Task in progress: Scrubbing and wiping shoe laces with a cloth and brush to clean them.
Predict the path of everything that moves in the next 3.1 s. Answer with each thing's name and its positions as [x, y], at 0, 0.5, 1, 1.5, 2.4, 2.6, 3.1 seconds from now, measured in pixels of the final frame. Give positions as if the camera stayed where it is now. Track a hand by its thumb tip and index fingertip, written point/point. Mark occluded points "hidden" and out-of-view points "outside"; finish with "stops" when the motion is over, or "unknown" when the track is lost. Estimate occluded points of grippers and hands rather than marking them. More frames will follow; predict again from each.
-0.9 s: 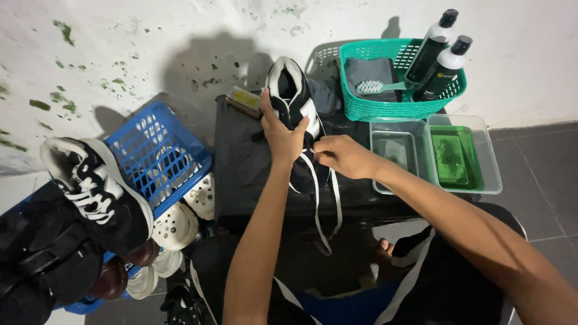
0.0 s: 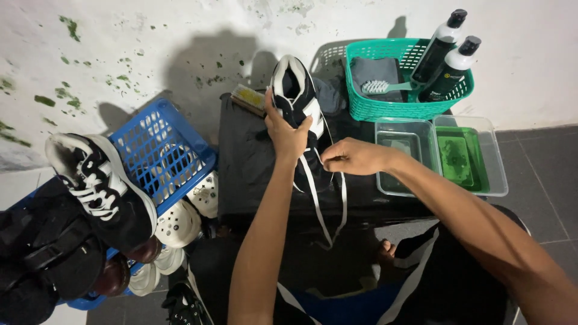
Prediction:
white shoelace: [325, 183] [323, 177] [325, 181] [327, 177] [330, 180] [327, 180] [336, 168]
left hand: [308, 116]/[267, 90] [308, 136]/[274, 134] [336, 177]/[321, 182] [333, 166]/[336, 160] [337, 181]/[334, 205] [327, 178]/[302, 202] [339, 175]/[349, 175]
right hand: [328, 165]/[316, 168] [325, 156]/[312, 152] [322, 163]/[313, 162] [322, 149]/[316, 155] [322, 151]/[318, 150] [327, 152]/[320, 150] [333, 158]/[322, 153]

